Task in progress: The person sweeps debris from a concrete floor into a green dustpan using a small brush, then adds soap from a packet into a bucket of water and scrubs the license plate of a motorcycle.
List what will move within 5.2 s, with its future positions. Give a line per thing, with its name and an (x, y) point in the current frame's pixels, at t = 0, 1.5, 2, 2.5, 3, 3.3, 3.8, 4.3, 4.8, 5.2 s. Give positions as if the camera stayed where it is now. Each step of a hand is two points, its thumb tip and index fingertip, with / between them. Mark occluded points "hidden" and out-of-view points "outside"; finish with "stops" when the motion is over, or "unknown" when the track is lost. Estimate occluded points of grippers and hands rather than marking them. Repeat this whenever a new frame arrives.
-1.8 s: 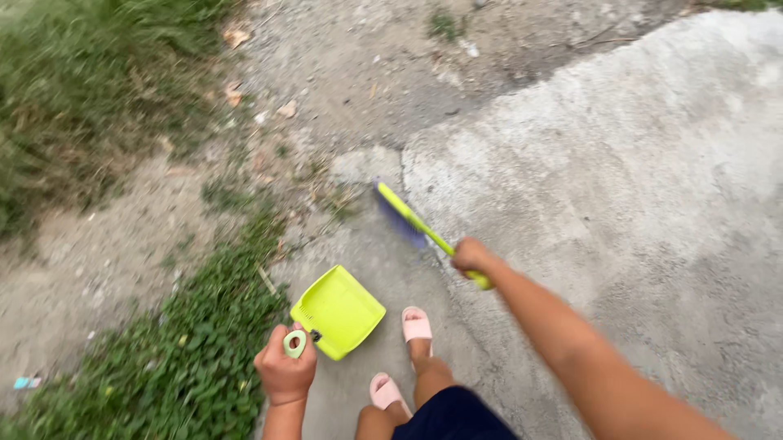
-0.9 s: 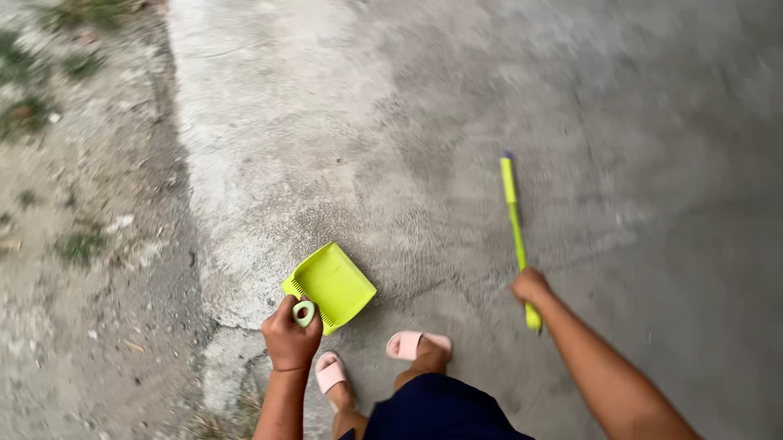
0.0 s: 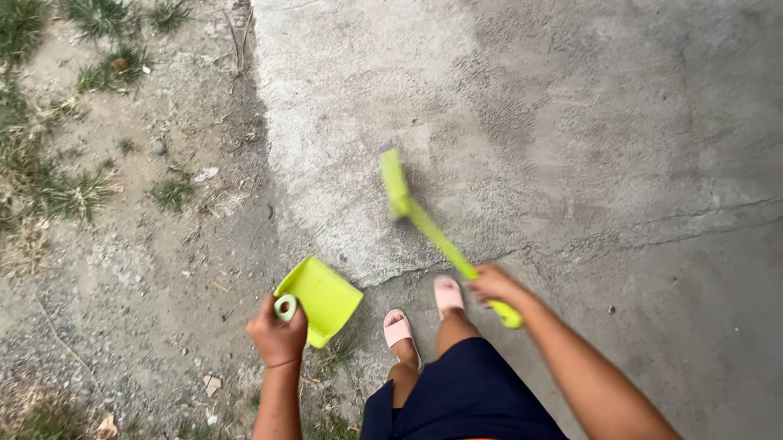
lime green broom with purple bristles: (420, 219) (548, 114) (315, 143) (478, 48) (392, 68) (296, 72) (344, 43) (296, 57) (309, 194) (309, 220)
lime green long-handled dustpan: (316, 302) (347, 112) (278, 113) (300, 68) (279, 31) (248, 30) (236, 56) (276, 130) (316, 206) (328, 222)
left hand: (291, 298)/(284, 298) (316, 115)/(308, 121) (240, 103)/(235, 113) (254, 47)/(249, 59) (251, 31)/(250, 42) (226, 37)/(224, 43) (224, 72)/(227, 80) (256, 147)/(261, 153) (298, 242)/(309, 249) (299, 249)/(307, 256)
right hand: (466, 287)/(467, 283) (536, 155)/(542, 157) (362, 181)/(362, 180) (495, 111)/(497, 114) (418, 104)/(421, 106) (353, 92)/(355, 94) (373, 68)/(375, 67) (360, 76)/(360, 74) (353, 186)/(358, 185) (357, 200)/(363, 201)

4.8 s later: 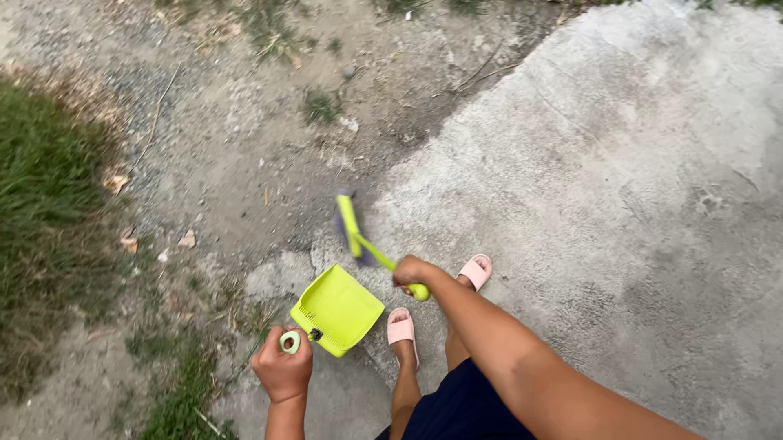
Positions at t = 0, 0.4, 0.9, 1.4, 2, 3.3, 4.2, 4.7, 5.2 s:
lime green broom with purple bristles: (368, 248) (342, 270) (547, 96) (527, 149) (591, 69) (742, 0) outside outside outside
lime green long-handled dustpan: (334, 313) (325, 334) (418, 227) (452, 143) (508, 61) outside outside outside outside
left hand: (291, 324)/(289, 340) (285, 329)/(282, 341) (373, 227)/(369, 232) (425, 135)/(421, 137) (480, 45)/(474, 48) outside outside outside outside
right hand: (398, 284)/(402, 286) (385, 300)/(387, 306) (529, 162)/(528, 164) (569, 179)/(567, 184) (598, 119)/(594, 123) (763, 28)/(763, 33) (771, 165)/(758, 169) (755, 28)/(746, 33) outside

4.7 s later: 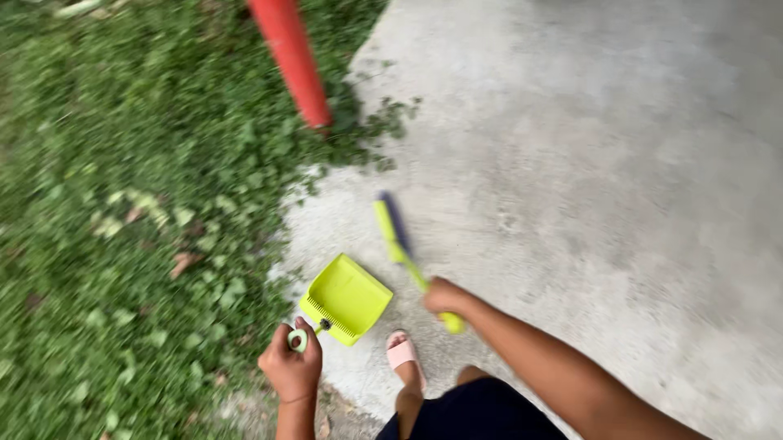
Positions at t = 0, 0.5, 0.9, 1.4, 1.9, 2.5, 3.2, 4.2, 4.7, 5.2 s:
lime green broom with purple bristles: (407, 262) (412, 234) (355, 213) (513, 166) (686, 216) (472, 54) (735, 170) outside (705, 86) outside
lime green long-handled dustpan: (344, 302) (290, 310) (326, 282) (449, 163) (556, 59) outside outside outside outside outside
left hand: (299, 319)/(297, 338) (260, 325)/(261, 344) (281, 291)/(282, 302) (403, 152)/(394, 171) (517, 44)/(506, 54) outside outside outside outside outside
right hand: (433, 303)/(435, 307) (438, 284)/(440, 284) (394, 245)/(398, 246) (551, 224)/(553, 227) (647, 242)/(646, 249) (490, 108)/(489, 110) (686, 197)/(681, 206) (762, 183)/(758, 196) (713, 120)/(708, 127) outside

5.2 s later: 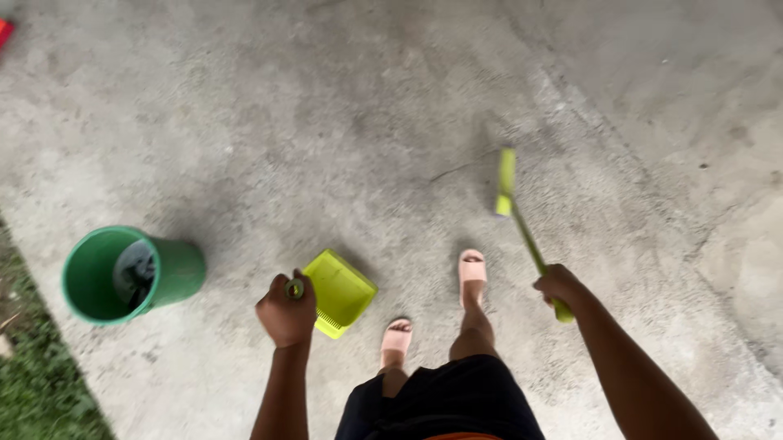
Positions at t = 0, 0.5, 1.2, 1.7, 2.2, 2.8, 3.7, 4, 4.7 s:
lime green broom with purple bristles: (517, 219) (502, 197) (581, 126) (468, 121) (445, 48) (529, 22) outside outside outside
lime green long-handled dustpan: (336, 293) (403, 229) (415, 159) (388, 103) (387, 72) outside outside outside outside
left hand: (295, 271)/(294, 295) (347, 235)/(350, 255) (368, 144)/(372, 159) (328, 106)/(333, 122) (361, 46)/(355, 65) outside/(386, 2) outside outside outside
right hand: (530, 285)/(534, 278) (507, 239)/(510, 235) (583, 182)/(588, 172) (472, 166)/(475, 163) (499, 90)/(495, 91) (532, 60)/(534, 61) outside outside outside

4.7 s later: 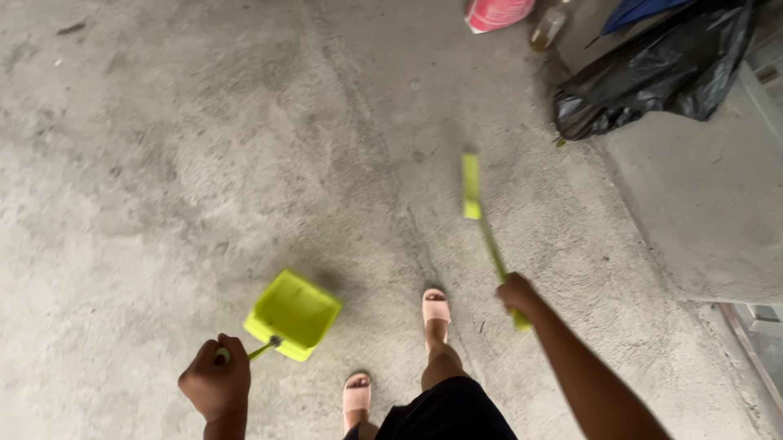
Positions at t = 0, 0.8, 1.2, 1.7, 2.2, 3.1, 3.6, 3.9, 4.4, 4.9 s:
lime green broom with purple bristles: (485, 229) (418, 199) (553, 129) (440, 112) (538, 26) (449, 11) outside outside outside outside
lime green long-handled dustpan: (291, 317) (398, 200) (426, 123) (403, 86) (437, 23) outside outside outside outside outside
left hand: (219, 334)/(223, 362) (319, 191)/(322, 217) (358, 107)/(357, 126) (345, 63)/(348, 82) (379, 11)/(384, 31) outside outside outside outside outside
right hand: (494, 293)/(500, 289) (466, 248)/(460, 238) (557, 180)/(563, 184) (472, 146)/(473, 147) (550, 63)/(555, 66) (506, 26)/(501, 30) outside outside outside outside

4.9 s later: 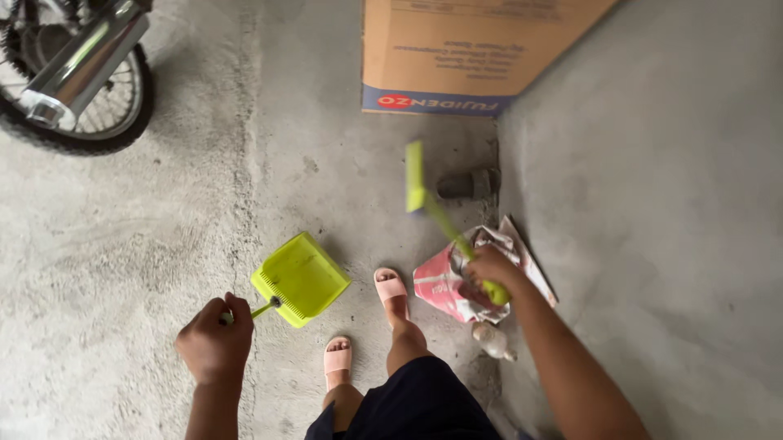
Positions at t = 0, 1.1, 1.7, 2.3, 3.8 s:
lime green broom with purple bristles: (436, 213) (369, 199) (323, 245) (205, 336) (171, 382)
lime green long-handled dustpan: (298, 281) (218, 399) outside outside (268, 345)
left hand: (225, 295)/(229, 323) outside outside outside (336, 358)/(342, 338)
right hand: (472, 274)/(472, 273) (392, 238)/(398, 235) (383, 295)/(380, 289) (285, 334)/(288, 331) (173, 321)/(174, 317)

